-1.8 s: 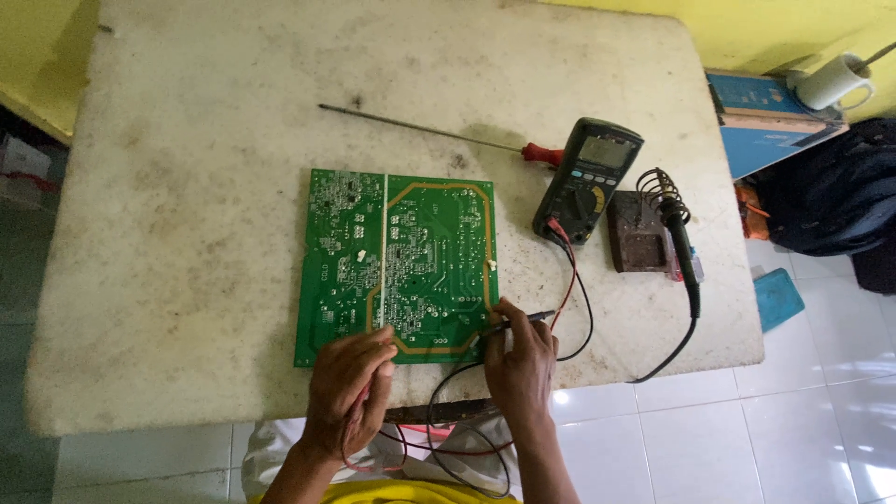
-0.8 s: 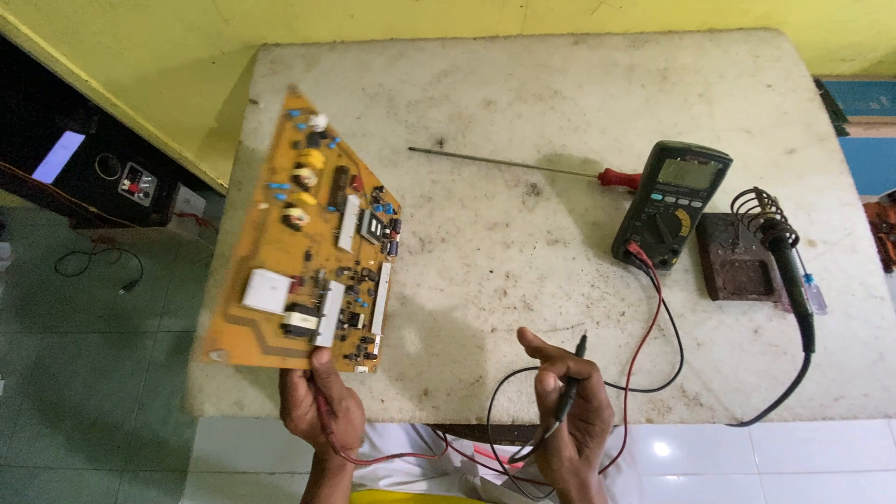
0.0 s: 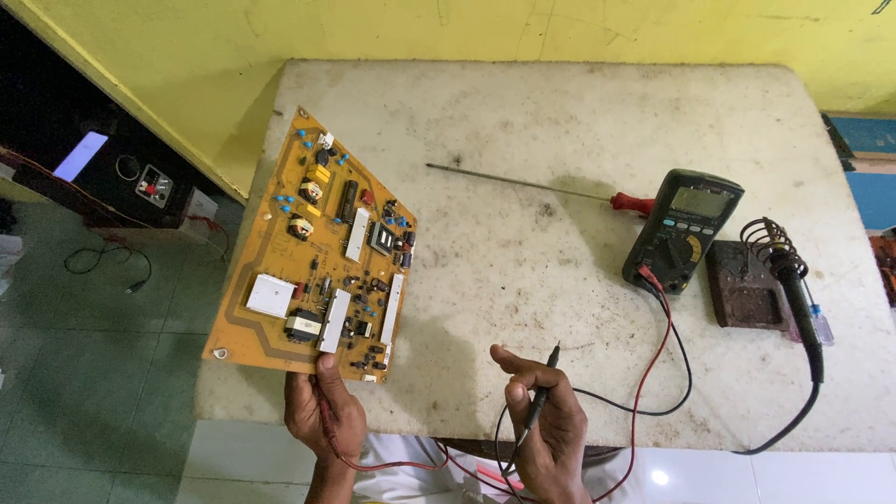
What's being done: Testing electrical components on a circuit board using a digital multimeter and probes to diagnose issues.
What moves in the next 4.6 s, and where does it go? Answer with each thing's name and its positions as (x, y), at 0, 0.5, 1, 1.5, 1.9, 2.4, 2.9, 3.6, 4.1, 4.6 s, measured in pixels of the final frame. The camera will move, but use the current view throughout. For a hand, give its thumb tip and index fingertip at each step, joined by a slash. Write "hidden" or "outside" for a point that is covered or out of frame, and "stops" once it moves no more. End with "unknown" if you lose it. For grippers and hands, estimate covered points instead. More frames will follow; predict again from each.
green and amber circuit board: (322, 263) (394, 255) (421, 263) (394, 260) (477, 300) (484, 305) (484, 306) (483, 299) (410, 261) (305, 265)
red multimeter probe: (326, 413) (371, 419) (383, 426) (368, 419) (450, 434) (472, 438) (470, 432) (464, 434) (367, 433) (306, 411)
black multimeter probe: (540, 392) (548, 384) (482, 318) (461, 335) (597, 385) (605, 386) (606, 383) (605, 377) (548, 383) (545, 384)
left hand: (324, 362)/(317, 345) (380, 370)/(370, 361) (393, 378)/(388, 365) (377, 374)/(368, 360) (462, 397)/(466, 371) (479, 393)/(490, 371) (483, 395)/(485, 374) (494, 403)/(487, 362) (364, 378)/(366, 360) (299, 362)/(312, 372)
right hand: (515, 388)/(510, 386) (526, 369)/(517, 354) (466, 287)/(458, 295) (432, 321)/(434, 326) (555, 379)/(588, 388) (576, 377)/(599, 388) (577, 374)/(601, 385) (576, 364)/(598, 380) (507, 379)/(533, 391) (513, 380)/(531, 389)

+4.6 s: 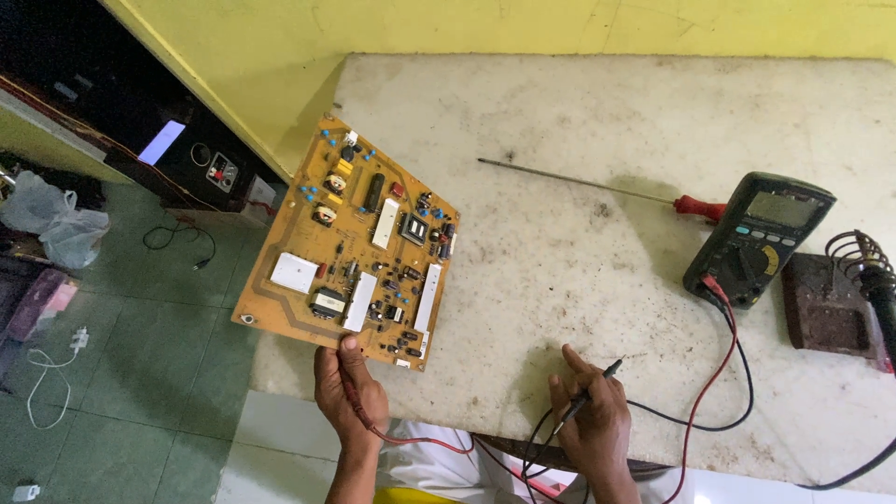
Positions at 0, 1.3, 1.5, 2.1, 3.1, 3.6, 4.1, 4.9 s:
green and amber circuit board: (357, 252) (528, 302) stops
red multimeter probe: (351, 392) (523, 441) (512, 435) (487, 372) (504, 361) (501, 370) stops
black multimeter probe: (591, 389) (649, 413) (643, 405) (627, 323) (584, 294) (581, 290) (593, 294) (612, 308)
left hand: (347, 344)/(358, 355) (512, 395)/(536, 362) (513, 402)/(533, 371) (522, 351)/(518, 346) (523, 359)/(529, 342) (522, 366)/(526, 358) (518, 372)/(520, 367) (526, 367)/(530, 360)
right hand: (556, 382)/(576, 393) (618, 393)/(638, 412) (612, 392)/(635, 359) (630, 317)/(618, 309) (580, 291)/(581, 287) (578, 287)/(575, 276) (595, 293)/(594, 286) (619, 307)/(615, 303)

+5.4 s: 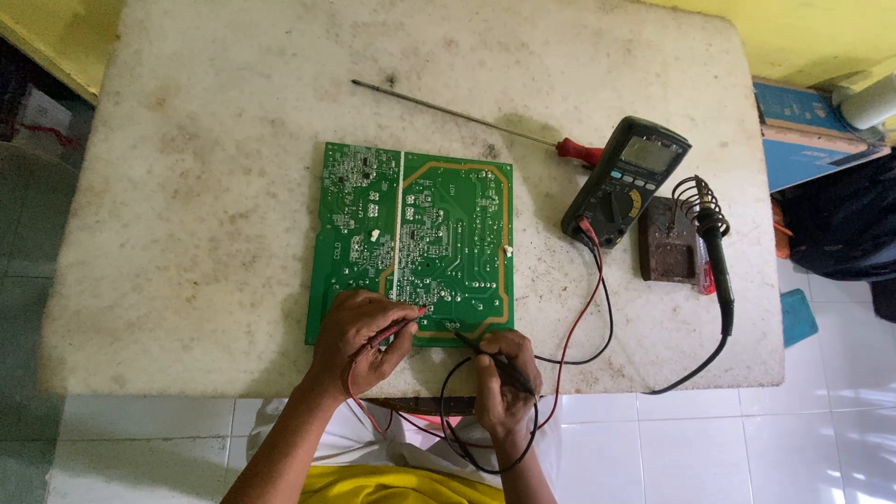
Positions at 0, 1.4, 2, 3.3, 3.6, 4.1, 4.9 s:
green and amber circuit board: (413, 248) (413, 248) (412, 250) (416, 275) (417, 287) (419, 220) (415, 229)
red multimeter probe: (395, 326) (394, 329) (399, 334) (276, 341) (311, 316) (298, 248) (299, 295)
black multimeter probe: (490, 360) (463, 353) (528, 338) (542, 328) (537, 324) (531, 266) (527, 285)
left hand: (414, 324)/(421, 317) (413, 326)/(422, 319) (415, 340)/(423, 320) (299, 300)/(302, 287) (335, 294)/(316, 267) (320, 234)/(305, 210) (340, 266)/(311, 258)
right hand: (488, 358)/(486, 352) (457, 354)/(454, 348) (504, 334)/(513, 324) (510, 333)/(524, 321) (504, 316)/(515, 302) (510, 258)/(518, 245) (513, 257)/(512, 270)

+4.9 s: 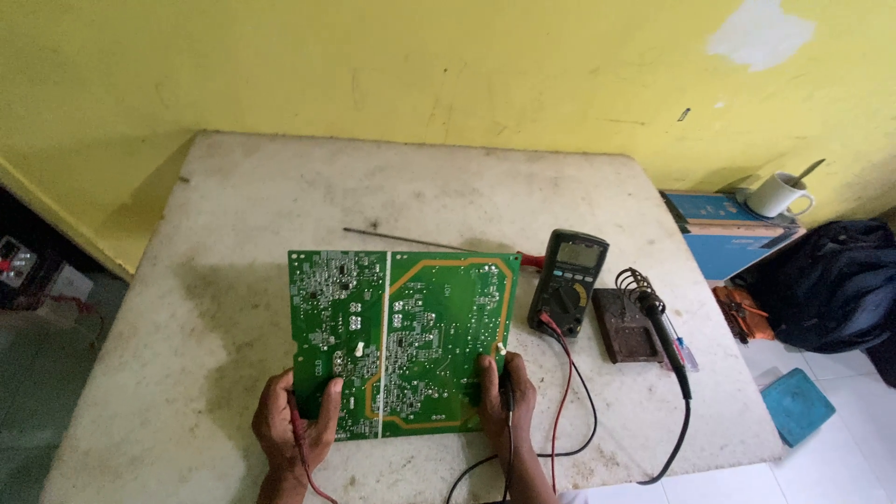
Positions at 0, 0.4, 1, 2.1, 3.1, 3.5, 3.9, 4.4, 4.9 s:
green and amber circuit board: (400, 344) (401, 344) (402, 344) (402, 337) (403, 339) (403, 339) (400, 341) (397, 355) (425, 383)
red multimeter probe: (295, 417) (296, 418) (296, 412) (296, 420) (294, 417) (295, 417) (294, 417) (265, 434) (223, 462)
black multimeter probe: (507, 385) (508, 387) (508, 388) (509, 389) (507, 392) (508, 393) (510, 401) (529, 403) (560, 397)
left hand: (334, 385)/(307, 380) (331, 385)/(306, 379) (331, 380)/(306, 376) (328, 382)/(306, 379) (327, 383)/(305, 374) (327, 383)/(306, 376) (326, 384)/(305, 375) (297, 391)/(278, 340) (280, 419)/(308, 395)
right hand: (489, 359)/(492, 372) (488, 361)/(491, 377) (490, 358)/(495, 383) (493, 364)/(490, 371) (487, 364)/(490, 382) (482, 365)/(487, 375) (483, 369)/(496, 386) (497, 373)/(482, 357) (539, 383)/(531, 366)

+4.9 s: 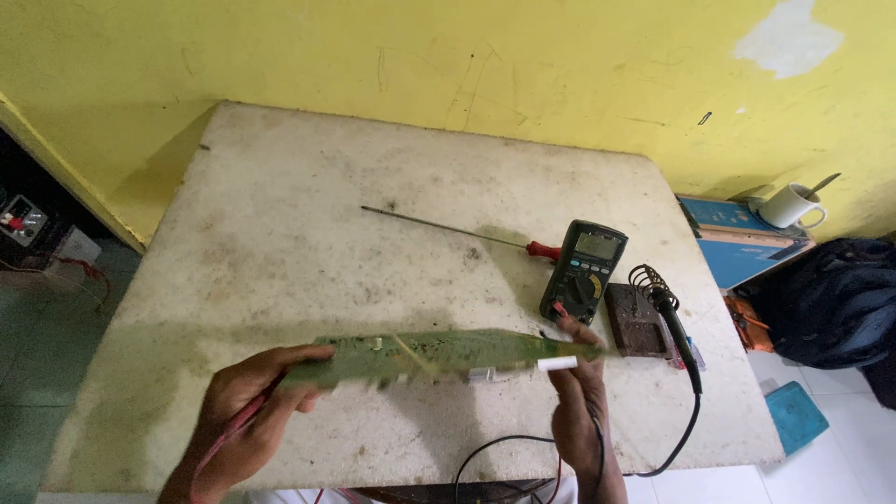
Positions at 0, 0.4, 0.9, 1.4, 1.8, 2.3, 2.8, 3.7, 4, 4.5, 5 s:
green and amber circuit board: (441, 356) (412, 285) (404, 272) (392, 282) (393, 282) (391, 283) (391, 283) (403, 349) (402, 340) stops
red multimeter probe: (245, 414) (275, 389) (301, 368) (296, 365) (297, 366) (295, 367) (294, 367) (301, 412) (308, 394) (303, 416) hidden
black multimeter probe: (574, 378) (538, 350) (516, 360) (518, 361) (519, 361) (518, 362) (519, 363) (531, 423) (525, 416) (538, 442) (541, 460)
left hand: (301, 377)/(329, 358) (306, 308)/(314, 317) (304, 320)/(308, 312) (299, 320)/(303, 316) (298, 321)/(304, 317) (299, 321)/(304, 317) (299, 321)/(303, 318) (307, 369)/(307, 387) (310, 358)/(308, 377) (317, 377)/(321, 369) (302, 392)/(306, 375)
right hand: (554, 363)/(546, 346) (516, 324)/(525, 295) (511, 340)/(496, 318) (514, 341)/(501, 319) (514, 341)/(500, 320) (512, 340)/(501, 321) (513, 340)/(499, 320) (521, 395)/(510, 375) (509, 390)/(500, 371) (524, 406)/(513, 382) (543, 425)/(517, 418)

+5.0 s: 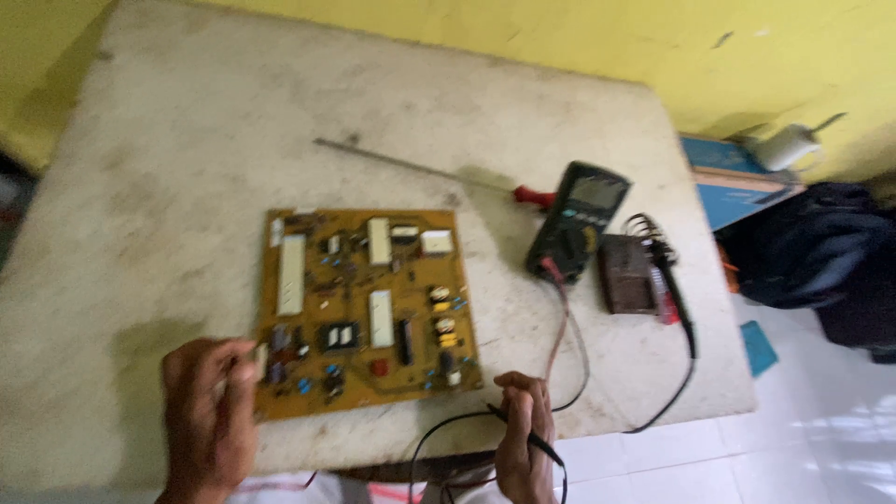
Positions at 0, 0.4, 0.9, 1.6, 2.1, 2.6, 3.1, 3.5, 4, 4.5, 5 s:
red multimeter probe: hidden hidden hidden (283, 344) (362, 299) stops
black multimeter probe: (521, 431) (589, 327) (569, 275) (507, 296) (474, 303) (472, 296) (581, 281) (585, 261) (583, 263) (580, 264) (564, 259)
left hand: (242, 372)/(249, 348) (244, 346)/(257, 333) (253, 337)/(266, 334) (314, 326)/(310, 293) (378, 305)/(386, 273) (386, 288)/(389, 272) (392, 295)/(398, 278) stops
right hand: (524, 395)/(495, 386) (577, 285)/(564, 292) (568, 256)/(575, 241) (482, 294)/(487, 285) (448, 298)/(456, 294) (457, 289)/(460, 283) (565, 270)/(574, 259) (577, 250)/(572, 252) (573, 251)/(569, 253) (569, 245)/(579, 246) (531, 258)/(554, 245)

